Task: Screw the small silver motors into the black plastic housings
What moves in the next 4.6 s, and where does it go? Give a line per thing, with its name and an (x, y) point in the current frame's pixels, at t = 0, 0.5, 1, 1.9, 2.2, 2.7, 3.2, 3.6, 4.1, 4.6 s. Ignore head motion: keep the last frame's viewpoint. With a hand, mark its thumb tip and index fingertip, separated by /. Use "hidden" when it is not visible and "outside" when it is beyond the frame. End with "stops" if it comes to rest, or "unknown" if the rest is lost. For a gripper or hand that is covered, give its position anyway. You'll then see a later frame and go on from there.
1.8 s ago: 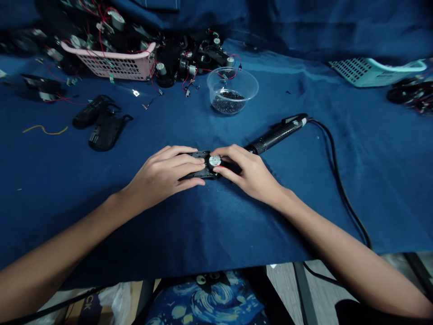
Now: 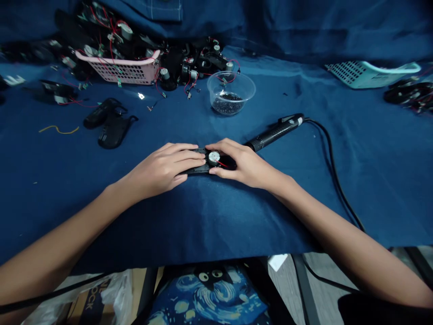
right hand: (210, 174)/(204, 150) (210, 174)/(208, 154) (213, 162)/(210, 155) (212, 163)/(210, 154) (213, 175)/(206, 150) (213, 175)/(211, 154) (213, 176)/(211, 151) (211, 179)/(204, 145) (212, 178)/(205, 145) (213, 171)/(212, 154)

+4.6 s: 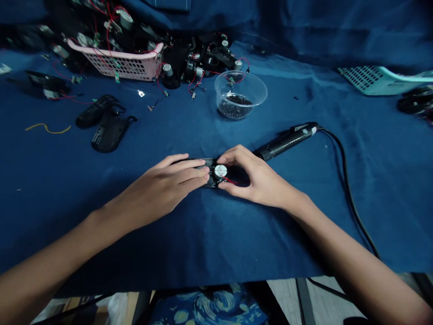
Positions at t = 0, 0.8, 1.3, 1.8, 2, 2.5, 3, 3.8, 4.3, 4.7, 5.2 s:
black plastic housing: (206, 174) (202, 176) (195, 176) stops
black corded electric screwdriver: (286, 141) (286, 141) (283, 145) (291, 141) (296, 140) (299, 141) (301, 142) (327, 130) (313, 145) (312, 146) (306, 148)
left hand: (193, 185)/(212, 180) (200, 195)/(212, 181) (226, 87)/(231, 89) (232, 114)/(234, 104) (228, 110)/(231, 107) (237, 93)/(243, 93) (243, 84)/(242, 91) (196, 114)/(199, 122) (209, 158)/(216, 156) (222, 178)/(227, 176) (219, 176)/(223, 172)
right hand: (219, 186)/(218, 166) (258, 150)/(258, 145) (283, 133)/(284, 148) (292, 135)/(285, 144) (295, 135)/(287, 144) (297, 136)/(290, 145) (298, 137)/(292, 147) (318, 127)/(308, 134) (321, 137)/(306, 154) (323, 135)/(302, 157) (318, 137)/(297, 159)

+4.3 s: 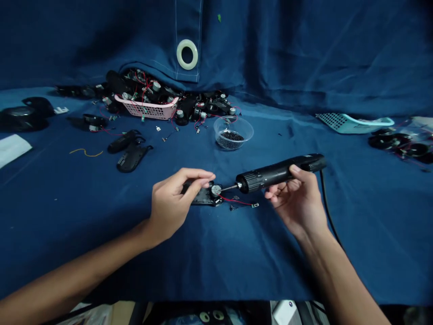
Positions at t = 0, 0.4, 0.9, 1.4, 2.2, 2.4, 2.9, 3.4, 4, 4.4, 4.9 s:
black plastic housing: (200, 196) (200, 196) (200, 196) (200, 196) (200, 196) (200, 196) (200, 196) (200, 196) (197, 205) (232, 190) (236, 199)
black corded electric screwdriver: (281, 172) (279, 173) (274, 174) (273, 175) (270, 176) (271, 176) (271, 177) (275, 176) (302, 171) (302, 172) (315, 171)
tiny black screw: hidden (222, 187) (221, 188) (218, 186) (210, 182) (209, 181) (212, 181) (215, 182) (241, 157) (239, 157) (241, 165)
left hand: (205, 178)/(210, 177) (213, 192)/(217, 191) (212, 191)/(214, 188) (211, 188)/(212, 187) (215, 190)/(208, 175) (206, 186)/(206, 181) (205, 183)/(207, 182) (209, 183)/(211, 185) (215, 191)/(225, 191) (224, 195)/(206, 186) (219, 207)/(228, 185)
right hand: (286, 167)/(277, 179) (285, 166)/(274, 181) (281, 167)/(270, 182) (279, 168)/(267, 181) (275, 171)/(266, 181) (276, 170)/(267, 180) (276, 171)/(267, 180) (280, 170)/(270, 180) (311, 165)/(298, 172) (311, 165)/(298, 172) (329, 163)/(306, 173)

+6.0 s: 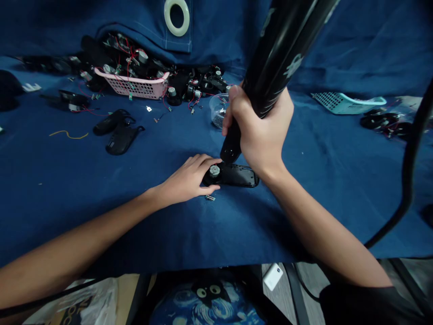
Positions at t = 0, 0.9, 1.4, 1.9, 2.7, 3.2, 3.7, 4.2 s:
black corded electric screwdriver: (265, 77) (263, 82) (256, 84) stops
right hand: (230, 84)/(241, 101) (224, 105)/(233, 113) (216, 118)/(227, 117) (214, 123)/(228, 118) (214, 128)/(224, 122) (212, 130)/(222, 119) (212, 130)/(221, 109) (214, 128)/(223, 106)

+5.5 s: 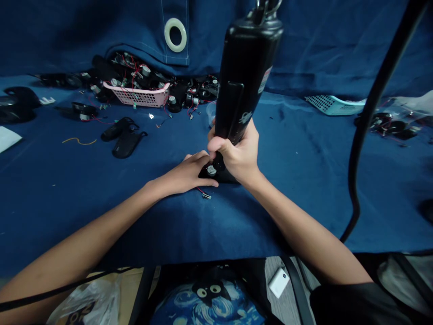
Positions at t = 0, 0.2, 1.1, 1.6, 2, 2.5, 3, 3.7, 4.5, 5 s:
right hand: (199, 140)/(215, 115) (201, 140)/(215, 116) (217, 143)/(217, 107) (217, 143)/(215, 113) (218, 143)/(214, 111) (218, 140)/(216, 107) (208, 142)/(208, 113) (208, 142)/(212, 111) (218, 138)/(215, 111) (219, 138)/(214, 109)

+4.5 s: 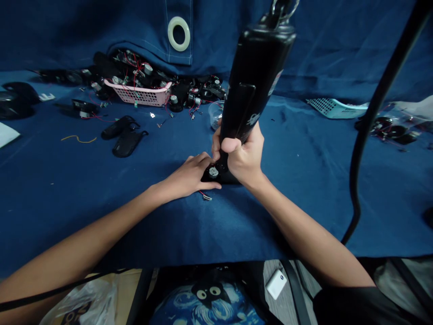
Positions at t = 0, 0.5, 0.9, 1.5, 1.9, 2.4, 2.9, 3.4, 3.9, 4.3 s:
black corded electric screwdriver: (247, 98) (249, 99) (248, 100) (248, 101) (248, 100) (247, 102) (247, 101) (248, 104) (250, 102) (265, 111)
right hand: (223, 140)/(219, 112) (224, 139)/(217, 110) (221, 140)/(218, 110) (212, 138)/(218, 110) (212, 137)/(220, 108) (200, 143)/(209, 117) (208, 139)/(216, 115) (203, 140)/(220, 115) (208, 150)/(215, 140) (211, 173)/(218, 166)

